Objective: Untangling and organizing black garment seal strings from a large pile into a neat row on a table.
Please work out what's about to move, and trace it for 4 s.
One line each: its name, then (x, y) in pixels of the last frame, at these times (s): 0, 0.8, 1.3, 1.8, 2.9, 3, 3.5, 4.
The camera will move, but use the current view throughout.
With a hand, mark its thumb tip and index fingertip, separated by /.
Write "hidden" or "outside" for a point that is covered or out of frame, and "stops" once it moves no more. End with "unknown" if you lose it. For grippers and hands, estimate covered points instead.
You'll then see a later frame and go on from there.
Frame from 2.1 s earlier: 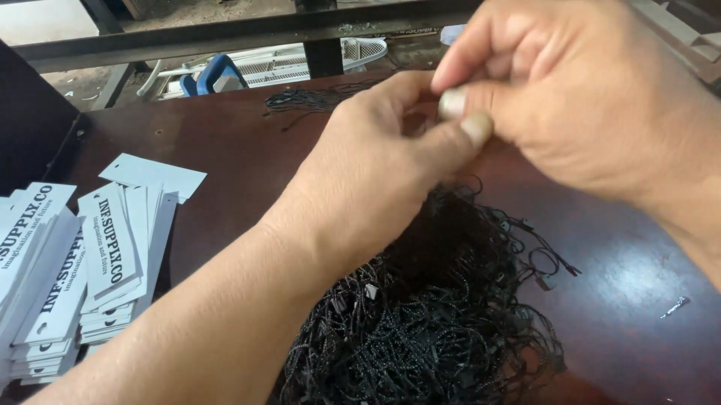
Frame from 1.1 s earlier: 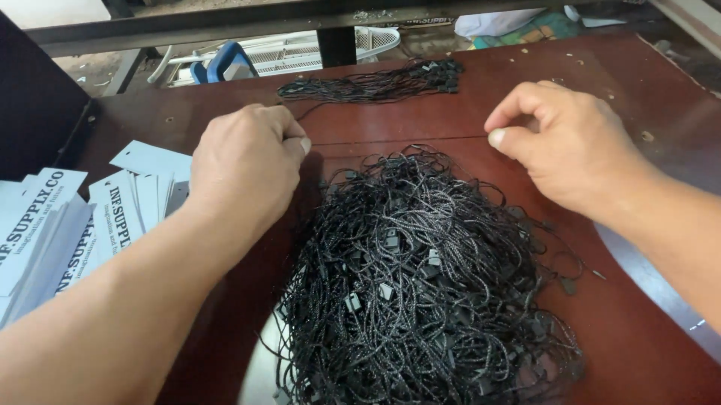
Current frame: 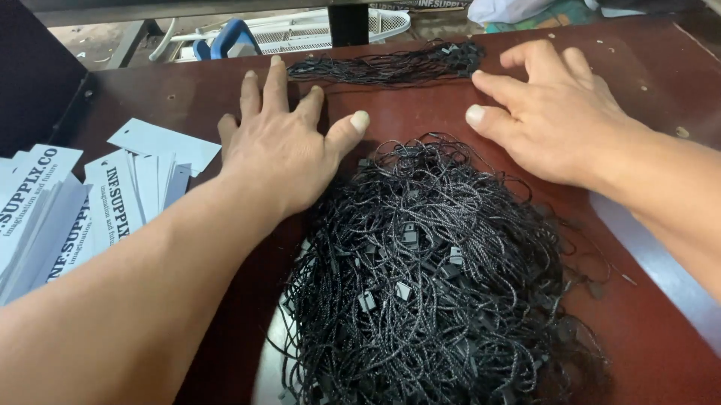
black seal string: hidden hidden hidden hidden (501, 164) (499, 166) (529, 165) (518, 171)
left hand: (364, 109)/(314, 87) (331, 103)/(289, 70) (347, 134)/(306, 97) (330, 130)/(298, 102) stops
right hand: (472, 106)/(476, 79) (515, 149)/(489, 133) (510, 184)/(517, 188) (519, 172)/(523, 183) (534, 166)/(511, 168) (540, 164)/(515, 164) (555, 163)/(530, 153) (546, 169)/(522, 165)

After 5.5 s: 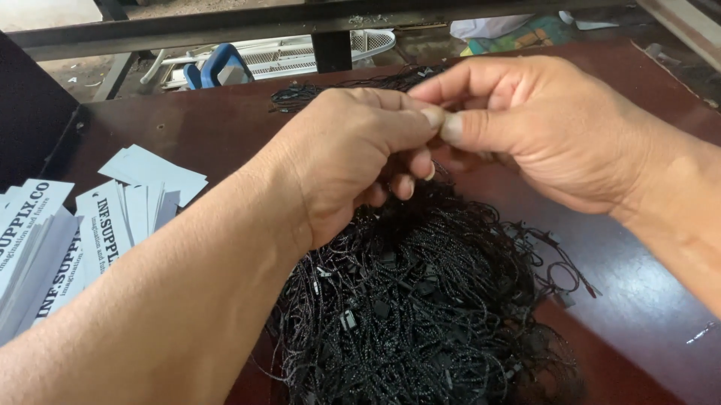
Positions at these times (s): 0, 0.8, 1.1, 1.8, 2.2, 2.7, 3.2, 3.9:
black seal string: (442, 121) (459, 110) (404, 127) (389, 137) (389, 125) (376, 107) stops
left hand: (444, 119)/(446, 146) (405, 142)/(412, 139) (299, 135)/(312, 148) (310, 135)/(305, 129) (339, 146)/(316, 131) (352, 125)/(311, 106) (327, 128)/(290, 106) (328, 139)/(303, 128)
right hand: (435, 129)/(406, 110) (532, 71)/(516, 73) (514, 126)/(507, 120) (505, 133)/(484, 120) (483, 144)/(472, 119) (441, 119)/(448, 94) (485, 171)/(464, 163) (470, 138)/(461, 121)

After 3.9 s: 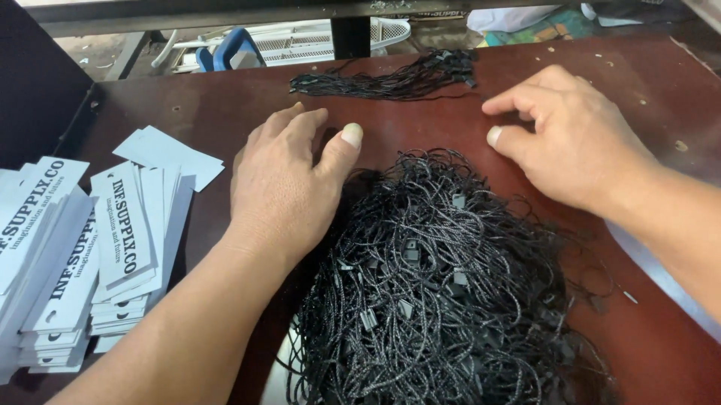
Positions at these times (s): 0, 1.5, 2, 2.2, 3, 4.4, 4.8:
bundle of straightened black strings: (385, 81) (401, 83) (400, 80) (396, 83) (404, 97) stops
left hand: (351, 128)/(323, 115) (378, 121)/(335, 59) (376, 111)/(341, 69) (378, 115)/(338, 43) (347, 125)/(310, 90) (354, 138)/(338, 126) (356, 143)/(343, 130)
right hand: (498, 132)/(487, 115) (454, 97)/(449, 33) (462, 88)/(444, 72) (459, 95)/(441, 67) (499, 153)/(478, 134) (555, 220)/(536, 209) (561, 214)/(561, 225)

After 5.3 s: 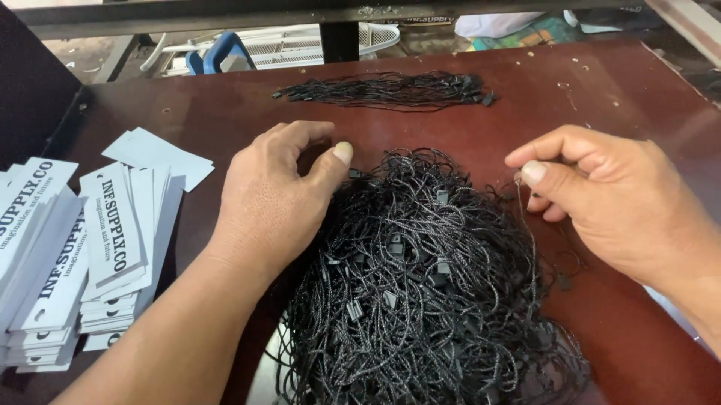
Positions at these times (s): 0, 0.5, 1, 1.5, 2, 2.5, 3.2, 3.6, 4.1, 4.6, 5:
black seal string: (522, 202) (508, 193) (511, 183) (497, 106) (480, 109) (394, 137) (397, 136) (389, 134) (386, 102) hidden hidden
left hand: (341, 147)/(332, 131) (344, 153)/(332, 134) (344, 155)/(334, 136) (536, 144)/(534, 78) (389, 114)/(402, 120) (309, 132)/(312, 140) (345, 160)/(323, 144) (352, 157)/(321, 136) (360, 125)/(326, 107) (362, 134)/(326, 105) (324, 122)/(300, 106)
right hand: (527, 171)/(512, 168) (530, 188)/(525, 188) (536, 180)/(535, 192) (505, 91)/(509, 89) (577, 98)/(593, 95) (486, 126)/(473, 126) (498, 143)/(466, 132) (488, 148)/(462, 128) (466, 123)/(452, 103) (468, 133)/(450, 100) (510, 172)/(485, 158)

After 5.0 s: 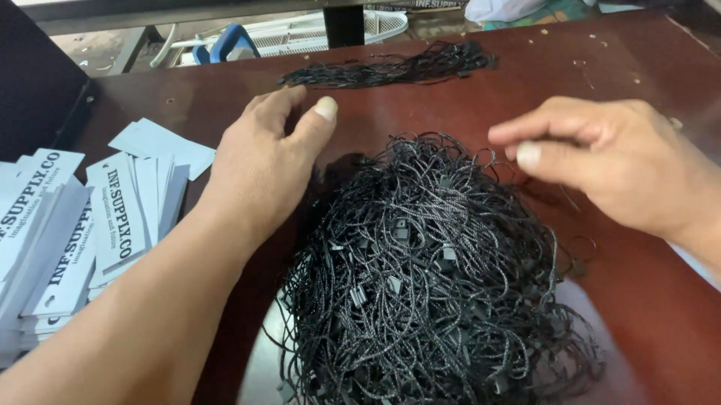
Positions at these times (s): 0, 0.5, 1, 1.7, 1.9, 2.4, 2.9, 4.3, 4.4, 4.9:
black seal string: hidden hidden (521, 199) (550, 177) (551, 170) (561, 160) (551, 130) (409, 131) (405, 130) (394, 97)
left hand: (325, 103)/(302, 90) (344, 131)/(318, 118) (345, 130)/(321, 123) (344, 135)/(322, 125) (346, 141)/(323, 126) (346, 141)/(322, 123) (357, 117)/(342, 90) (336, 128)/(324, 130) (349, 139)/(324, 128) (363, 114)/(305, 84)
right hand: (521, 153)/(494, 139) (541, 212)/(518, 187) (532, 210)/(513, 192) (559, 173)/(539, 162) (564, 162)/(548, 154) (573, 149)/(569, 144) (555, 123)/(574, 107) (509, 123)/(487, 126) (501, 125)/(483, 120) (480, 106)/(472, 85)

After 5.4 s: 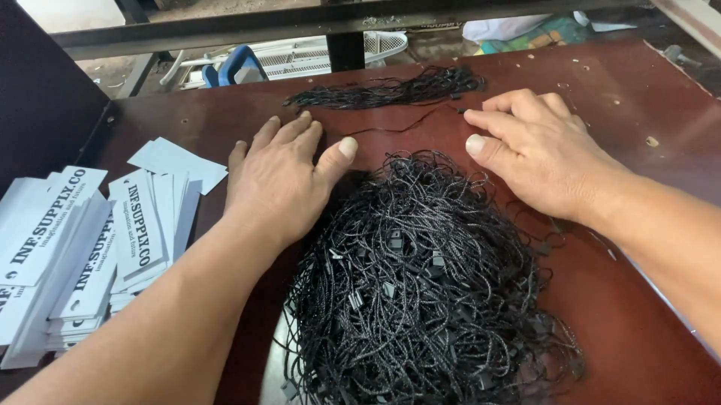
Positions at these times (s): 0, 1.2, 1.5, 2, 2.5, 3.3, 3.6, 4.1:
black seal string: (392, 130) (386, 108) hidden hidden hidden hidden hidden hidden
black seal string: hidden hidden hidden hidden (529, 242) (497, 135) (483, 109) (487, 149)
left hand: (348, 138)/(317, 125) (359, 137)/(306, 108) (331, 127)/(306, 107) (324, 128)/(310, 128) (319, 126)/(319, 138) (480, 159)/(501, 139) (482, 142)/(445, 184) (436, 169)/(442, 200)
right hand: (475, 137)/(469, 115) (489, 111)/(496, 78) (551, 208)/(522, 187) (544, 238)/(520, 212) (530, 257)/(532, 248) (484, 112)/(458, 102) (488, 79)/(486, 74) (539, 139)/(535, 133)

